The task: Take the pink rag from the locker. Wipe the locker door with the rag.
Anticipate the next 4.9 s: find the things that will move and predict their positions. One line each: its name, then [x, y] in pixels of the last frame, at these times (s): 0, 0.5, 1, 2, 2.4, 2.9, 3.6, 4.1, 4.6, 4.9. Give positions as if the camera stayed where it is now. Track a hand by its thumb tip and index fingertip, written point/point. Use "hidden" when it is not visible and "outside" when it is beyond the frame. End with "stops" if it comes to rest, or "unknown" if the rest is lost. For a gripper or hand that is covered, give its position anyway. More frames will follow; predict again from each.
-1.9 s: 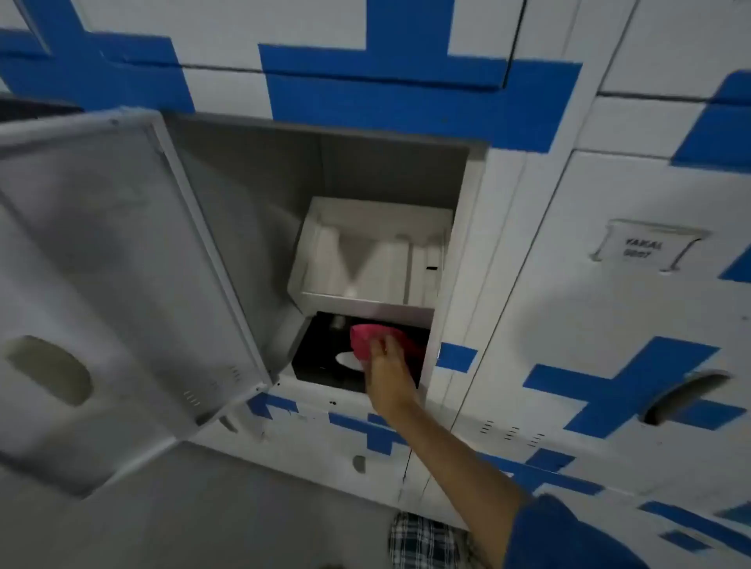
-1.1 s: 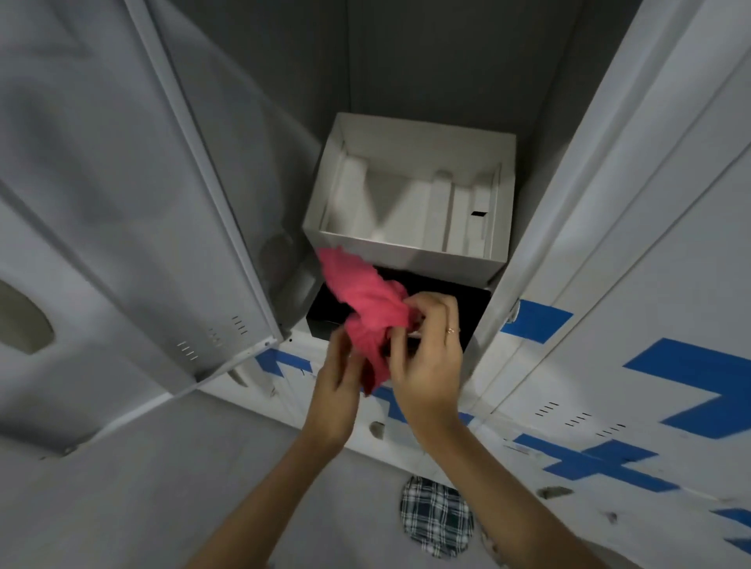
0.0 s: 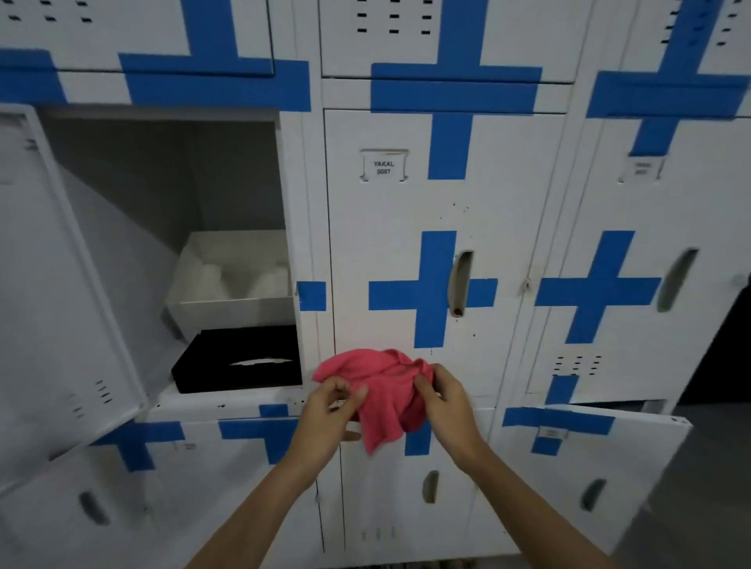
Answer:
pink rag: [380, 387] [443, 343] [511, 192] [455, 226] [458, 289] [487, 276] [482, 360] [491, 306] [482, 346] [486, 331]
left hand: [365, 387]/[358, 400] [440, 347]/[428, 326] [424, 321]/[432, 319] [379, 303]/[384, 220] [388, 298]/[384, 220] [404, 300]/[389, 216] stops
right hand: [416, 374]/[408, 374] [452, 320]/[468, 316] [499, 220]/[510, 172] [454, 245]/[442, 208] [445, 321]/[438, 303] [460, 294]/[447, 281] [486, 356]/[493, 335] [473, 313]/[496, 279] [484, 334]/[480, 333] [473, 337]/[479, 315]

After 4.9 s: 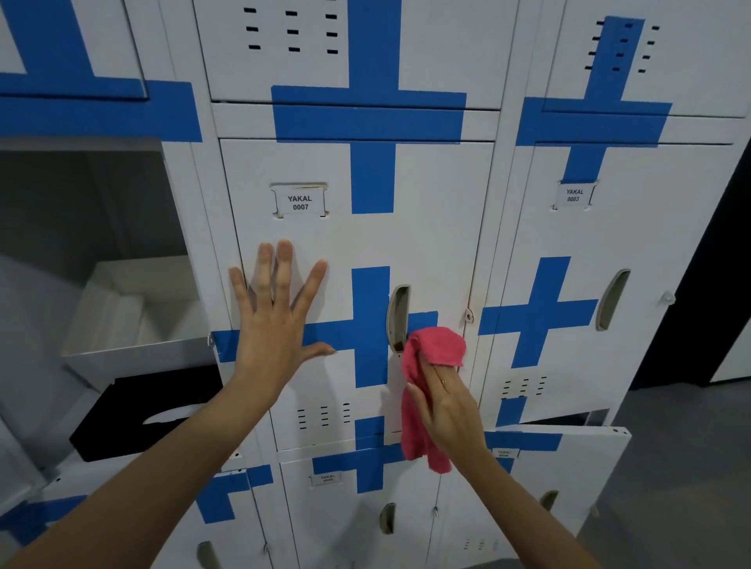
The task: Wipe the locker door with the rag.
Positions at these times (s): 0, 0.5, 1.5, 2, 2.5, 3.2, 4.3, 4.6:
pink rag: [427, 370] [422, 349] [432, 369] [439, 380] [384, 411] [409, 355] [400, 353] [391, 374]
right hand: [414, 379]/[420, 351] [401, 359]/[405, 323] [412, 390]/[425, 353] [416, 409]/[415, 397] [386, 464]/[376, 406] [388, 364]/[386, 340] [400, 334]/[404, 317] [397, 348]/[400, 330]

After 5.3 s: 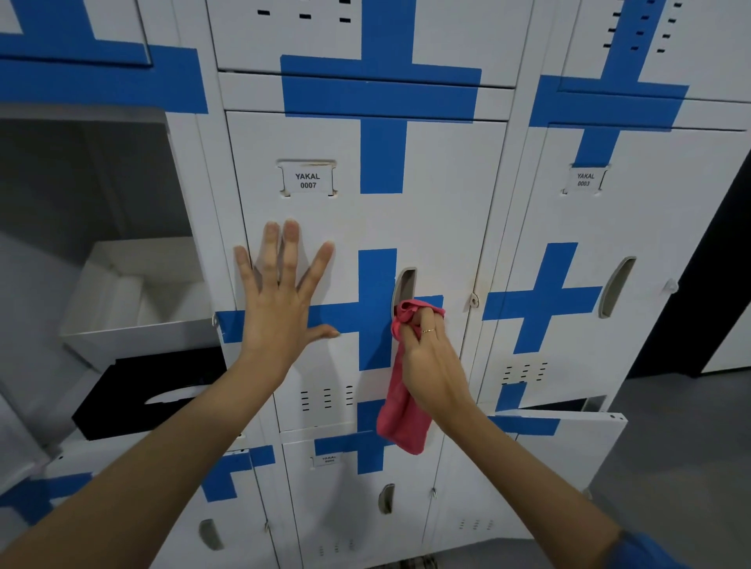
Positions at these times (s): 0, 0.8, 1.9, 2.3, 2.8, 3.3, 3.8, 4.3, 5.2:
pink rag: [404, 373] [413, 337] [410, 327] [408, 331] [443, 347] [417, 315] [417, 335] stops
left hand: [343, 328]/[321, 237] [337, 336]/[363, 258] stops
right hand: [408, 325]/[399, 329] [408, 329]/[402, 294] [397, 306]/[413, 291] [411, 311]/[404, 274] [445, 321]/[437, 300] [425, 363]/[416, 315] [423, 374]/[418, 334] [409, 355]/[409, 332] [409, 359]/[402, 318]

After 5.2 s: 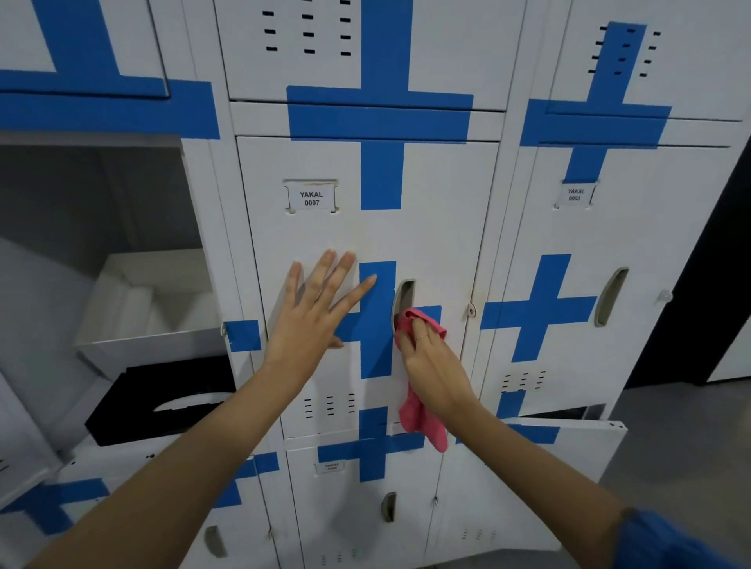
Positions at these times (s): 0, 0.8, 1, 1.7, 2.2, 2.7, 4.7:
pink rag: [418, 346] [423, 352] [421, 354] [414, 343] [414, 359] [407, 356] [427, 363]
right hand: [409, 367]/[402, 327] [414, 337]/[427, 312] [410, 339]/[423, 317] [409, 308]/[417, 298] [404, 343]/[400, 320] [408, 323]/[400, 299] [407, 332]/[418, 325]

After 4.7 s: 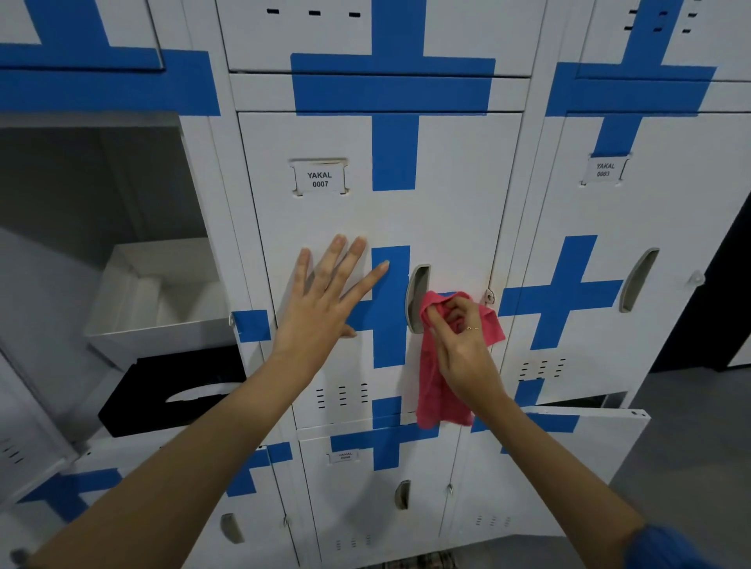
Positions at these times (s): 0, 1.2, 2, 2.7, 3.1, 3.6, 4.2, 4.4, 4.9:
pink rag: [444, 352] [427, 335] [454, 386] [437, 328] [438, 362] [463, 371] [408, 401] [414, 421] [422, 409]
left hand: [354, 333]/[378, 258] [352, 334]/[378, 259] [353, 332]/[377, 258] [354, 333]/[378, 258] [355, 333]/[377, 258] [356, 336]/[379, 264] [346, 368]/[387, 294] [347, 367]/[386, 294] [348, 362]/[386, 293]
right hand: [422, 320]/[433, 312] [390, 316]/[407, 281] [430, 346]/[439, 326] [433, 305]/[410, 273] [433, 349]/[406, 324] [434, 352]/[438, 329] [405, 426]/[395, 422] [414, 434]/[410, 428] [418, 449]/[417, 430]

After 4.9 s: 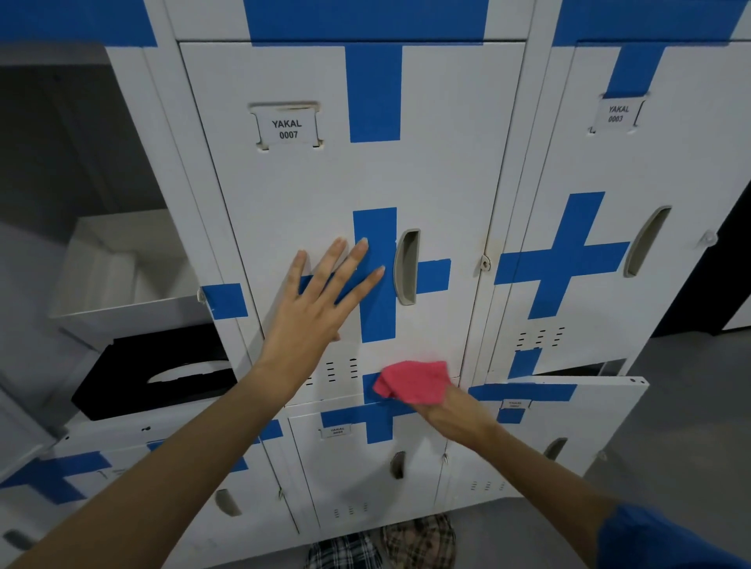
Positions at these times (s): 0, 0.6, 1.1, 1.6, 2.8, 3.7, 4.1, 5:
pink rag: [414, 382] [447, 377] [448, 338] [453, 319] [439, 325] [446, 263] [433, 287] [441, 326]
left hand: [333, 337]/[371, 261] [324, 321]/[338, 229] [336, 328]/[340, 230] stops
right hand: [410, 423]/[409, 404] [456, 393]/[445, 381] [447, 333]/[432, 300] [426, 326]/[425, 298] [422, 350]/[418, 327] [423, 285]/[395, 258] [428, 304]/[409, 256] [408, 315]/[408, 279]

